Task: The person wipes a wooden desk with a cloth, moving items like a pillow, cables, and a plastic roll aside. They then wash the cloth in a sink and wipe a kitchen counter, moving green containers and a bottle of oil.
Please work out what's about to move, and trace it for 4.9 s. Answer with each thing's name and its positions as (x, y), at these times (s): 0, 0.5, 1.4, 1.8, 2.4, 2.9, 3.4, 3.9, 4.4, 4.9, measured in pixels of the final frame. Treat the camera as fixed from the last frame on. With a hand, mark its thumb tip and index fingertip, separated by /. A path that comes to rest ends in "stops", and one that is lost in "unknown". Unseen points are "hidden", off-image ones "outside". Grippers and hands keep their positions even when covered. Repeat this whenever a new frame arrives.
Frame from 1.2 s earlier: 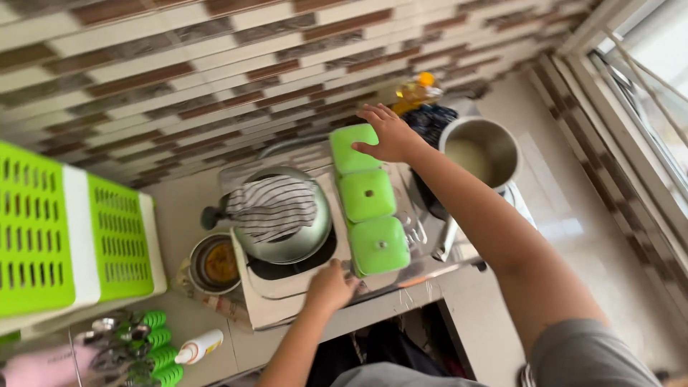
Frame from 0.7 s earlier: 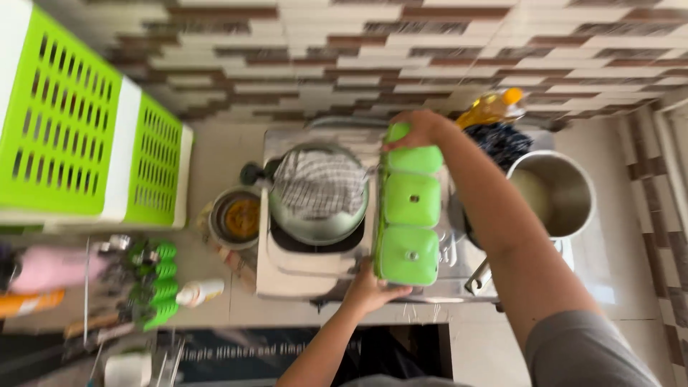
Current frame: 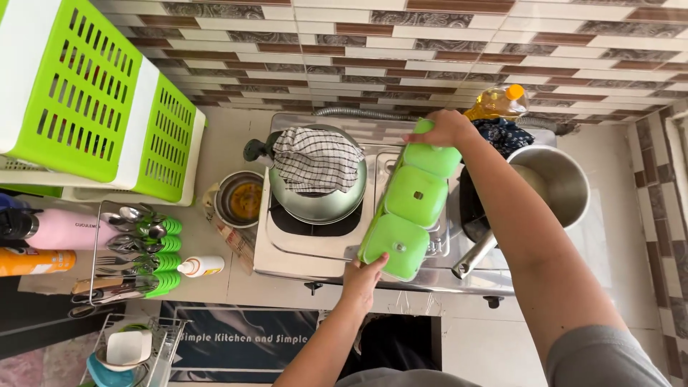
green three-compartment container set: (415, 199) (412, 196) outside (638, 316) (580, 286) (611, 225) (635, 220) stops
oil bottle with orange cap: (495, 105) (495, 105) (495, 105) (495, 105) (495, 105) (495, 105) (495, 105) (481, 115) (593, 86) (633, 119)
dark blue floral cloth: (502, 135) (502, 135) (502, 135) (502, 135) (502, 135) (502, 135) (502, 135) (492, 147) (495, 146) (501, 142)
left hand: (392, 251)/(369, 253) (377, 239)/(354, 257) (687, 167)/(634, 159) (653, 261)/(615, 245) (628, 237)/(592, 214) outside/(676, 173) (521, 79)/(516, 78) (468, 130)/(458, 118) (475, 139)/(467, 126) (480, 139)/(478, 118)
right hand: (404, 140)/(424, 128) (402, 136)/(428, 128) outside outside/(687, 379) (633, 352)/(607, 352) (659, 288)/(631, 288) (631, 180)/(643, 170) (485, 121)/(489, 104) (630, 78)/(636, 58) (656, 119)/(660, 106)

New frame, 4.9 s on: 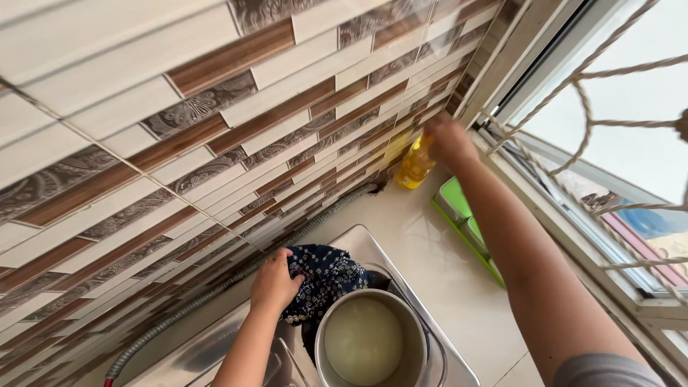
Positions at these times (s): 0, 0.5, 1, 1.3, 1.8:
oil bottle with orange cap: (417, 159) (430, 154) stops
dark blue floral cloth: (320, 277) (325, 281) (360, 232) (452, 245) (580, 298)
left hand: (302, 282)/(288, 258) (301, 270)/(298, 258) (344, 225)/(339, 204) (442, 206)/(450, 206) (501, 237)/(506, 233)
right hand: (432, 151)/(426, 139) (391, 191)/(379, 165) (397, 228)/(396, 202) (486, 226)/(484, 213) (617, 253)/(619, 237)

